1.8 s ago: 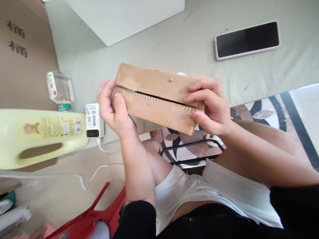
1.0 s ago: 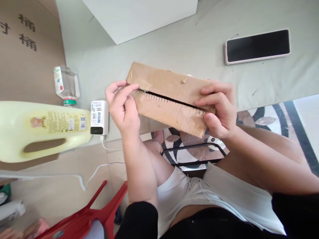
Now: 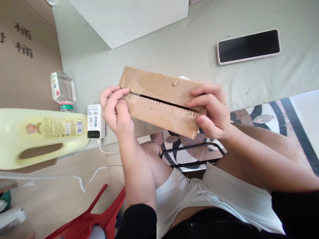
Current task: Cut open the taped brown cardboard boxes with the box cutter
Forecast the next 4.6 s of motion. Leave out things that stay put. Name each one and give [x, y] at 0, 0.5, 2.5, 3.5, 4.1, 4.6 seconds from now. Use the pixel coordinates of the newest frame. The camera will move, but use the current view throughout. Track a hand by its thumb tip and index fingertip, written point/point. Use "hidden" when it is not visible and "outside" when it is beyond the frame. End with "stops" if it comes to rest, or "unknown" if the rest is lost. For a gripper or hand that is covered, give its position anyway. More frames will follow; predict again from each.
taped brown cardboard box: [162, 102] [162, 103] [164, 83] [159, 89] stops
white box cutter: [184, 78] [184, 78] [184, 78] [184, 78] [208, 100] [221, 85]
left hand: [120, 103]/[128, 91] [120, 104]/[124, 87] [139, 97]/[139, 93] [142, 102]/[144, 96] [142, 105]/[144, 97] [138, 110]/[143, 96]
right hand: [198, 121]/[189, 108] [204, 116]/[188, 100] [201, 117]/[187, 101] [205, 94]/[203, 83] [206, 105]/[205, 104] [206, 101]/[211, 104]

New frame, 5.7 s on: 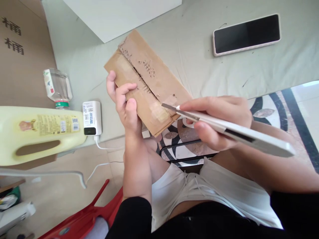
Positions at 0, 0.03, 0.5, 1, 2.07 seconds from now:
white box cutter: [229, 129] [228, 130] [224, 138] [217, 134] [222, 127]
left hand: [131, 103]/[133, 90] [131, 103]/[133, 90] [132, 105]/[134, 90] [132, 105]/[134, 91] [146, 139]/[128, 91]
right hand: [195, 124]/[182, 115] [194, 126]/[181, 118] [191, 124]/[182, 120] [185, 126]/[175, 120] [191, 128]/[178, 119]

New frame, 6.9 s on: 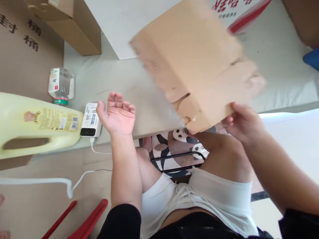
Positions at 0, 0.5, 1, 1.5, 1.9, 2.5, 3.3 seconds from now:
taped brown cardboard box: [72, 24] [72, 24] [72, 24] [72, 24] [72, 24] [75, 39] [153, 101]
left hand: [97, 101]/[111, 96] [103, 101]/[115, 102] [95, 98]/[107, 99] [81, 106]/[93, 111] [86, 106]/[92, 109] [95, 109]/[97, 112] [108, 101]/[120, 94]

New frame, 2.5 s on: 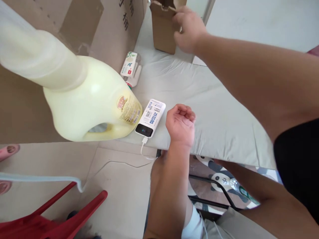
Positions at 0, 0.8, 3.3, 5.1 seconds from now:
taped brown cardboard box: [165, 27] [239, 120] [236, 120] [203, 64]
left hand: [176, 107]/[183, 112] [227, 111]/[234, 106] [247, 108]/[231, 96] [204, 97]/[198, 99]
right hand: [178, 34]/[176, 26] [306, 168]/[305, 155] outside/[312, 131] [285, 134]/[266, 136]

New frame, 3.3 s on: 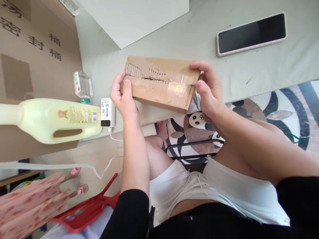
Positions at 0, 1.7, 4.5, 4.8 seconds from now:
taped brown cardboard box: [160, 83] [115, 46] [151, 54] [154, 52]
white box cutter: hidden [182, 76] [222, 80] [208, 84]
left hand: [126, 77]/[122, 72] [114, 83]/[117, 85] [171, 104]/[158, 77] [169, 97]/[162, 81]
right hand: [200, 78]/[188, 65] [179, 78]/[178, 86] [195, 78]/[193, 77] [190, 79]/[193, 79]

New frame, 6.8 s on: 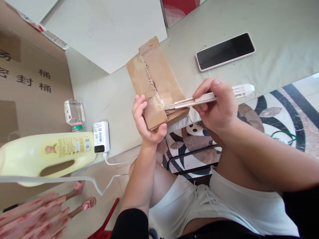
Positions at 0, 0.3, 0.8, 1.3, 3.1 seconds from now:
taped brown cardboard box: [157, 84] [152, 86] [139, 80] [135, 86] [145, 100]
white box cutter: [209, 98] [197, 108] [188, 88] [181, 100] hidden
left hand: [166, 129]/[146, 103] [148, 127]/[134, 105] [116, 111]/[98, 110] [112, 112]/[117, 107] [103, 109]/[109, 105]
right hand: [211, 76]/[193, 102] [200, 91]/[185, 109] [182, 98]/[181, 87] [171, 119]/[169, 100] [192, 76]/[192, 87]

